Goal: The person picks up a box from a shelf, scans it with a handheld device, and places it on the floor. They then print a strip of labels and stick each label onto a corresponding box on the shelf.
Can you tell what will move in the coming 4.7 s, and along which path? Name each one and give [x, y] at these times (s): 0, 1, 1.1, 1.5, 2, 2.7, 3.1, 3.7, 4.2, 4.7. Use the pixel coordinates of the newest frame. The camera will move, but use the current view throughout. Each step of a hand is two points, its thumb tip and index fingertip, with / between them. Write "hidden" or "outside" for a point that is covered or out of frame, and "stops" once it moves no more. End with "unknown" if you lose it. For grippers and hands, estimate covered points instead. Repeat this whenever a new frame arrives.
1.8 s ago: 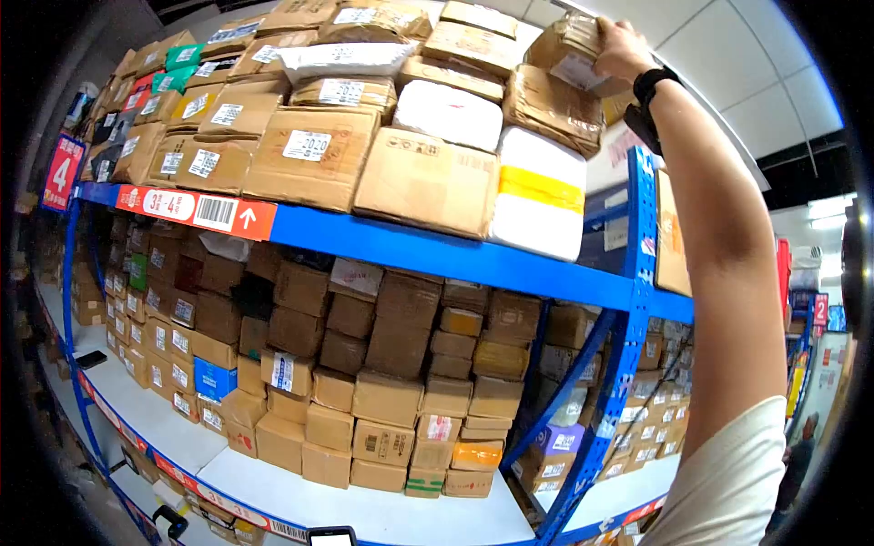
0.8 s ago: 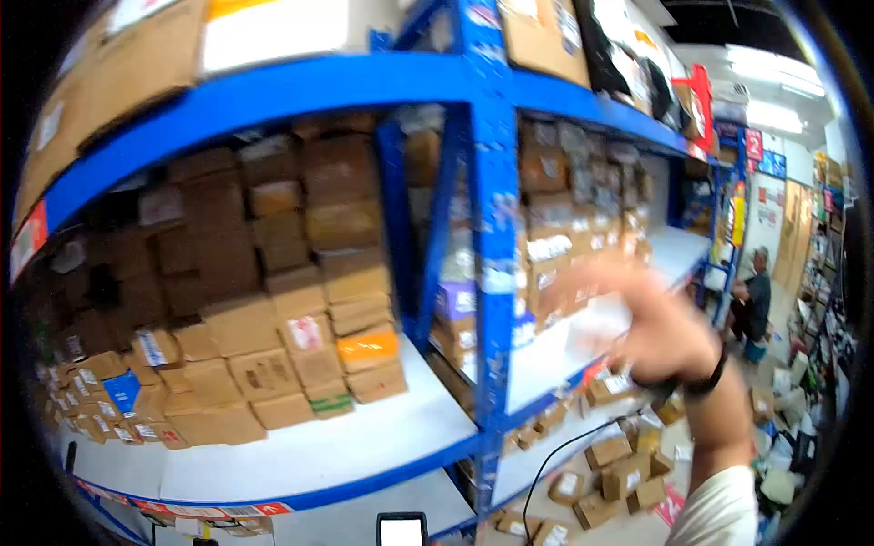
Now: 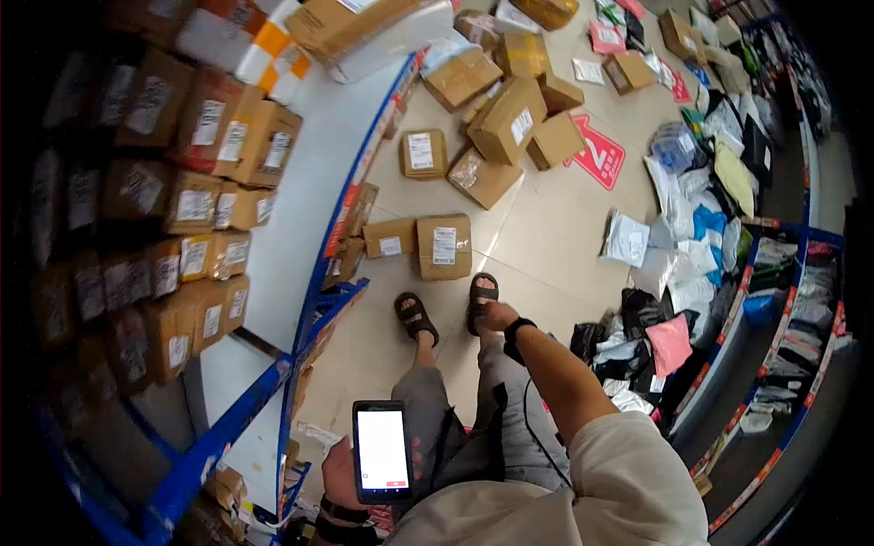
large long cardboard box: [508, 120] [509, 118] [511, 126] [521, 212] [447, 530] hidden hidden hidden hidden hidden
handheld scanner: [382, 450] [487, 275] [510, 256] [557, 406] outside outside outside hidden hidden hidden
left hand: [341, 430]/[391, 420] [459, 255]/[495, 273] [477, 232]/[519, 247] [491, 348]/[587, 341] outside outside outside unknown
right hand: [473, 316]/[480, 304] [501, 141]/[529, 140] [511, 164]/[541, 143] [544, 320]/[587, 249] outside/[590, 484] unknown

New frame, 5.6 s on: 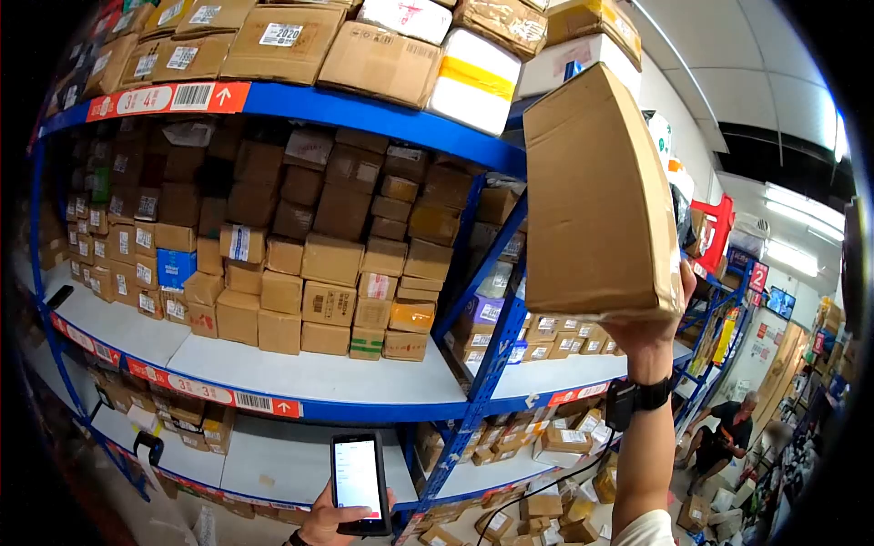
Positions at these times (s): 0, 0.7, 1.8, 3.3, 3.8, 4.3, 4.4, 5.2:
large long cardboard box: [601, 198] [601, 154] [598, 102] hidden hidden hidden hidden hidden
handheld scanner: [359, 483] [367, 424] [492, 237] [490, 500] [503, 519] [488, 526] stops
left hand: [363, 511]/[372, 476] [348, 439]/[381, 401] [430, 182]/[517, 197] [479, 490]/[490, 495] [495, 499]/[502, 522] [484, 514]/[491, 534] [488, 517]/[493, 536] [492, 514]/[490, 530]
right hand: [686, 258]/[636, 228] [677, 141]/[625, 152] [620, 90]/[657, 75] outside outside [487, 545]/outside [487, 538]/[495, 543] [478, 519]/[482, 529]

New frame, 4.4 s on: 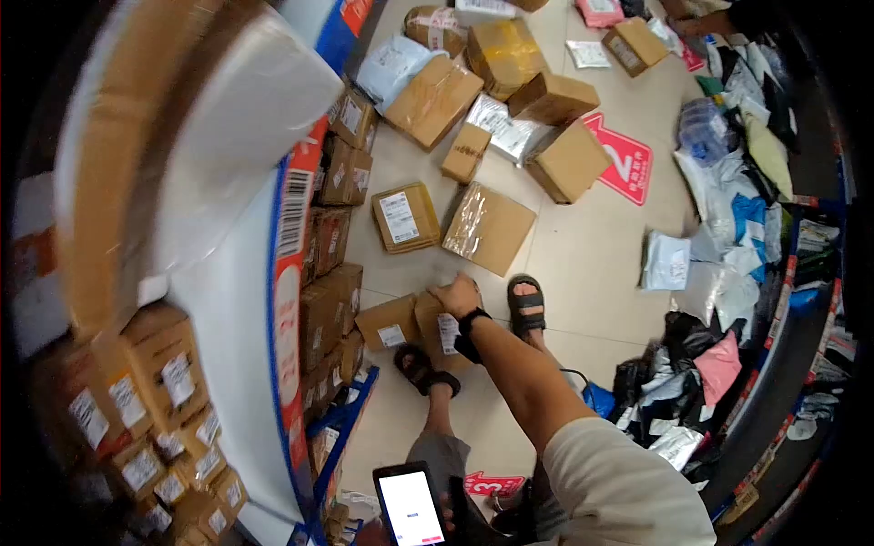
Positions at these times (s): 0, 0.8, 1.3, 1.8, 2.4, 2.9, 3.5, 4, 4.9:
small box with yellow tape: [406, 217] [379, 223] [393, 249] [507, 541] hidden hidden hidden hidden hidden
handheld scanner: [410, 506] [399, 471] [403, 476] outside outside outside outside outside outside
left hand: [376, 485]/[431, 481] [371, 414]/[411, 415] [374, 446]/[417, 437] outside unknown
right hand: [424, 290]/[444, 268] [378, 242]/[402, 231] [410, 260]/[433, 244] outside/[602, 477] unknown

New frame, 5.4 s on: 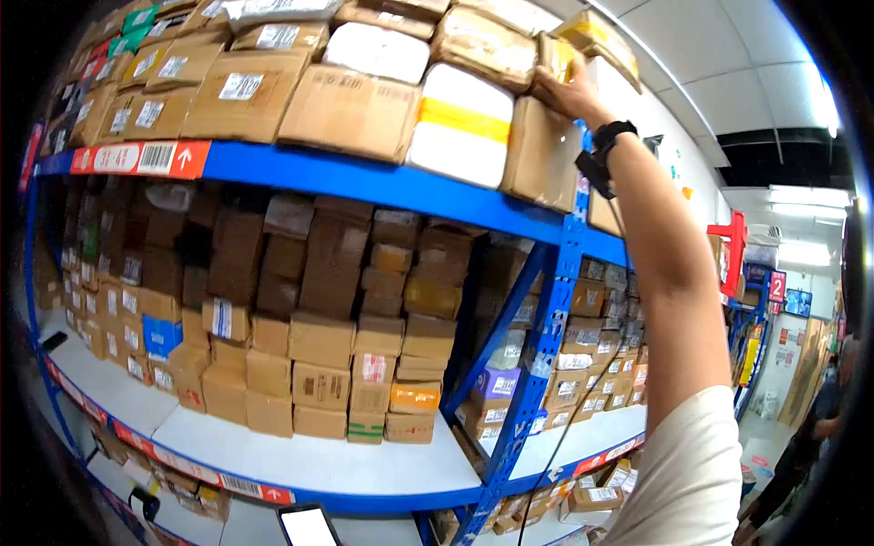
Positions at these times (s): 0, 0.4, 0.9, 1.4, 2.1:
handheld scanner: [309, 527] [315, 544] [101, 444] [99, 382] [137, 388]
long white label strip: [141, 517] [141, 517] [141, 517] [141, 517] [145, 540]
left hand: outside/[315, 545] outside/[267, 523] [75, 415]/[101, 436] [80, 351]/[92, 366] [145, 514]/[131, 491]
right hand: [532, 67]/[567, 53] [536, 238]/[538, 193] outside outside outside

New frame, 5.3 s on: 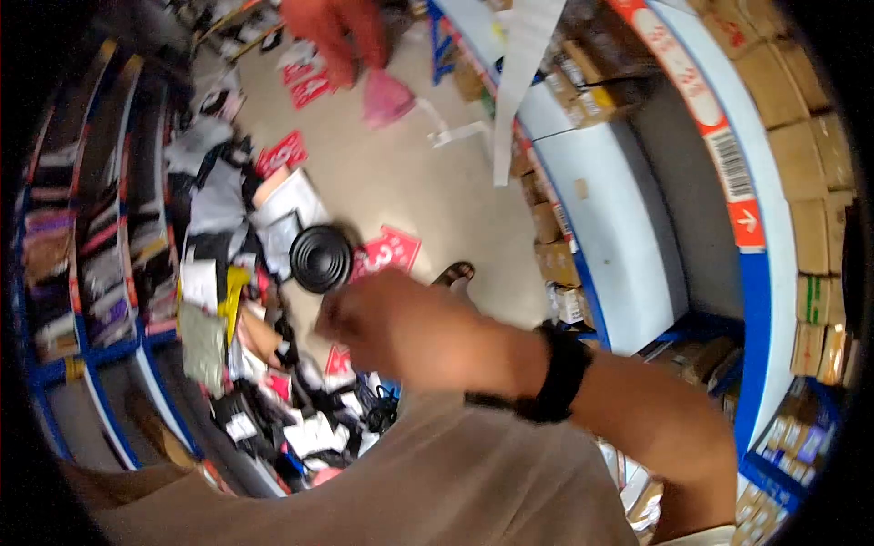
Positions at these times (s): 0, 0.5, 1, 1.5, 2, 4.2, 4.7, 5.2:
long white label strip: hidden hidden hidden [363, 361] [375, 343] hidden hidden hidden
printed label 2039: hidden hidden hidden [353, 367] [364, 388] hidden hidden hidden

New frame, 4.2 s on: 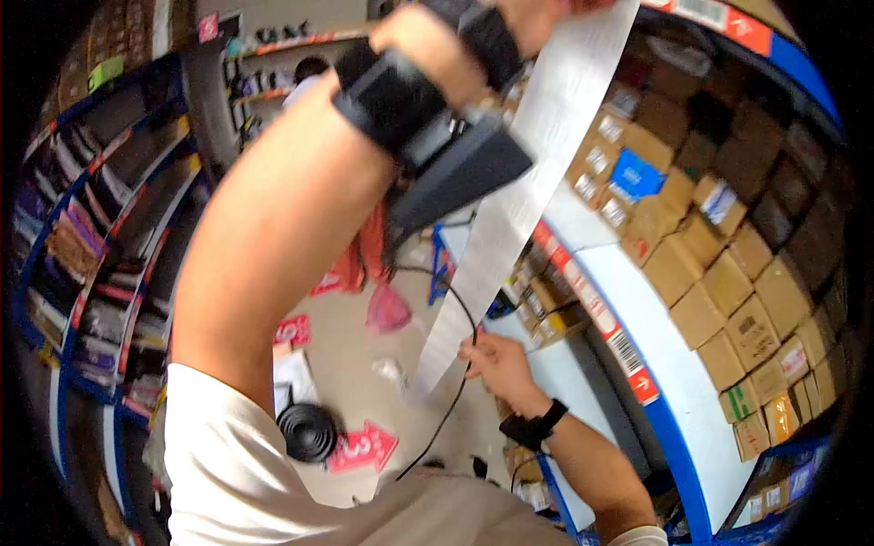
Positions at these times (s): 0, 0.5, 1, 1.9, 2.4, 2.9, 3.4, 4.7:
long white label strip: [526, 184] [757, 232] [842, 265] hidden hidden hidden hidden hidden

